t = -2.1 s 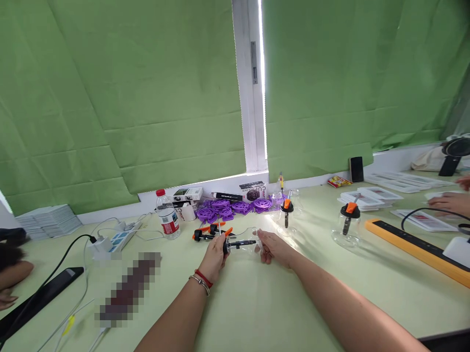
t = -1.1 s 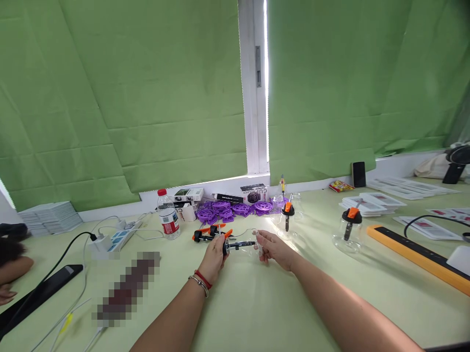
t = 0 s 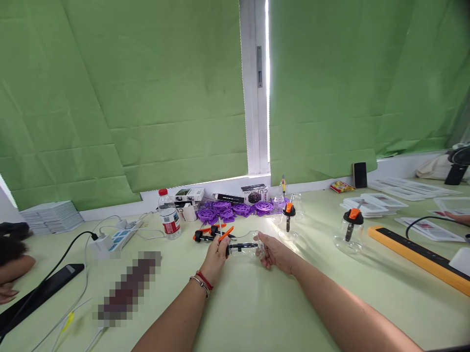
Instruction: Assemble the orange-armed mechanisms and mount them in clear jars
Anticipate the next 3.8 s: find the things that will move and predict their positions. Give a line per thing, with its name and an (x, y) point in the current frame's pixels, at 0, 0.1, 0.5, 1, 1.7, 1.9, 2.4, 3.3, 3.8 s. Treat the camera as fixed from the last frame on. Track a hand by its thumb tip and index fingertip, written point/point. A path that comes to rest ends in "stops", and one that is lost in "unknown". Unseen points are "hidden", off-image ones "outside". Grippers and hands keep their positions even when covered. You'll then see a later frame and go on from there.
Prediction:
black mechanism with orange arm: (231, 247) (231, 248) (231, 244) (231, 243) (240, 243) (247, 230) (308, 200) (310, 211) (320, 212)
clear plastic jar: (251, 247) (251, 247) (250, 243) (249, 243) (253, 250) (262, 236) (313, 217) (310, 227) hidden
left hand: (229, 236)/(229, 245) (229, 236)/(230, 244) (226, 231)/(230, 241) (228, 232)/(231, 239) (238, 241)/(236, 237) (233, 239)/(232, 233) (233, 239)/(231, 234) (228, 236)/(226, 234) (212, 237)/(210, 233)
right hand: (260, 232)/(255, 241) (260, 232)/(254, 240) (257, 243)/(253, 221) (256, 237)/(251, 227) (252, 267)/(247, 236) (259, 249)/(258, 223) (303, 216)/(315, 204) (302, 229)/(313, 220) (285, 223)/(303, 201)

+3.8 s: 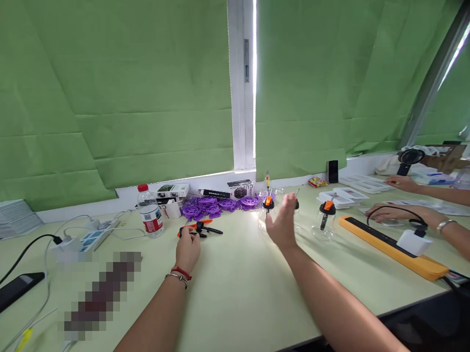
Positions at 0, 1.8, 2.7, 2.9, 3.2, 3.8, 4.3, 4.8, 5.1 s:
black mechanism with orange arm: (202, 228) (211, 225) (198, 227) (205, 234) (211, 238) (215, 239) stops
clear plastic jar: hidden (254, 204) (244, 220) (242, 228) (239, 236) (236, 239) stops
left hand: (197, 234)/(195, 229) (211, 235)/(209, 223) (206, 233)/(198, 223) (210, 242)/(203, 229) (217, 246)/(211, 233) (224, 247)/(216, 236) (225, 247)/(216, 236) (227, 245)/(221, 233) (224, 244)/(219, 234)
right hand: (269, 216)/(285, 195) (247, 214)/(257, 202) (256, 231)/(248, 213) (258, 235)/(245, 219) (253, 239)/(240, 223) (248, 244)/(235, 228) (247, 244)/(234, 229) (247, 246)/(234, 229) (243, 248)/(233, 225)

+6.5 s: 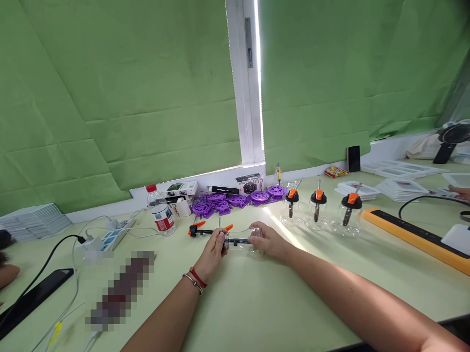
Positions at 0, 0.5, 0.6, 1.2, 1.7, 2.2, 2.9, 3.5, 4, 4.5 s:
left hand: (226, 231)/(231, 233) (219, 227)/(225, 232) (218, 227)/(224, 231) (221, 230)/(228, 231) (220, 229)/(225, 231) (217, 228)/(223, 232) (217, 229)/(222, 231) (216, 229)/(222, 231) (218, 229)/(224, 233) (214, 227)/(220, 231)
right hand: (249, 237)/(250, 228) (249, 251)/(247, 217) (250, 252)/(247, 219) (250, 230)/(248, 232) (252, 227)/(250, 236) (251, 241)/(247, 218) (251, 237)/(248, 217) (251, 242)/(246, 217) (253, 226)/(246, 229) (251, 252)/(242, 225)

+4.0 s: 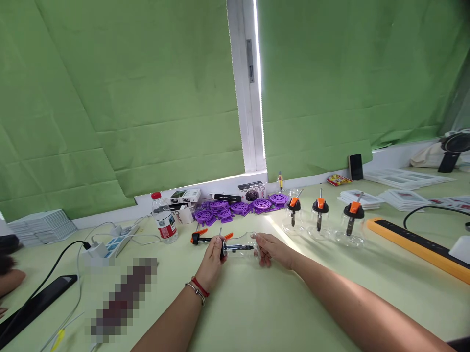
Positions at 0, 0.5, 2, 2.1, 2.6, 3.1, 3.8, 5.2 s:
black mechanism with orange arm: (227, 248) (223, 246) (225, 248) (225, 248) (225, 248) (226, 248) (249, 218) (270, 201)
clear plastic jar: (245, 247) (243, 245) (243, 246) (244, 246) (244, 247) (245, 247) (255, 234) (269, 215)
left hand: (220, 237)/(227, 240) (217, 235)/(223, 239) (221, 237)/(225, 241) (221, 237)/(225, 242) (223, 238)/(226, 243) (223, 238)/(226, 242) (229, 244)/(221, 227) (206, 245)/(199, 233)
right hand: (255, 234)/(248, 237) (254, 260)/(245, 233) (255, 247)/(249, 230) (254, 246)/(249, 230) (254, 242)/(248, 236) (254, 241)/(249, 238) (253, 244)/(257, 224) (277, 207)/(285, 187)

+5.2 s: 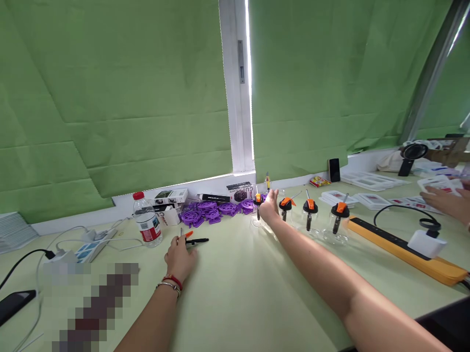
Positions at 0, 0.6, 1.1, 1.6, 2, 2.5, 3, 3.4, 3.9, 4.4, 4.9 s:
black mechanism with orange arm: (189, 241) (194, 246) (196, 247) (197, 247) (193, 242) (197, 246) (199, 246) (197, 242) (205, 246) (211, 247) (212, 247)
clear plastic jar: hidden hidden hidden (280, 198) (251, 201) (248, 233) (247, 234) (247, 231) (237, 242) (234, 246) (234, 246)
left hand: (192, 248)/(186, 236) (192, 248)/(192, 243) (195, 242)/(193, 240) (203, 244)/(200, 244) (200, 238)/(195, 238) (200, 237)/(197, 240) (202, 239)/(199, 240) (198, 237)/(197, 236) (207, 241)/(206, 238) (214, 244)/(213, 240) (216, 244)/(214, 241)

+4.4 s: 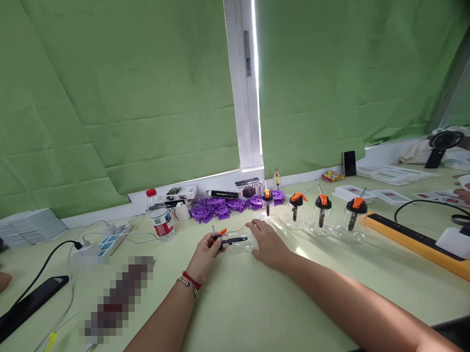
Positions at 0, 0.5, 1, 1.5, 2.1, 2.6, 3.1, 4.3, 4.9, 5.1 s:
right hand: (258, 249)/(246, 227) (258, 249)/(245, 227) (255, 252)/(245, 228) (253, 253)/(248, 228) (252, 232)/(250, 223) (252, 238)/(248, 219) (253, 228)/(248, 222) (252, 235)/(249, 217) (252, 232)/(248, 222) (252, 237)/(248, 219)

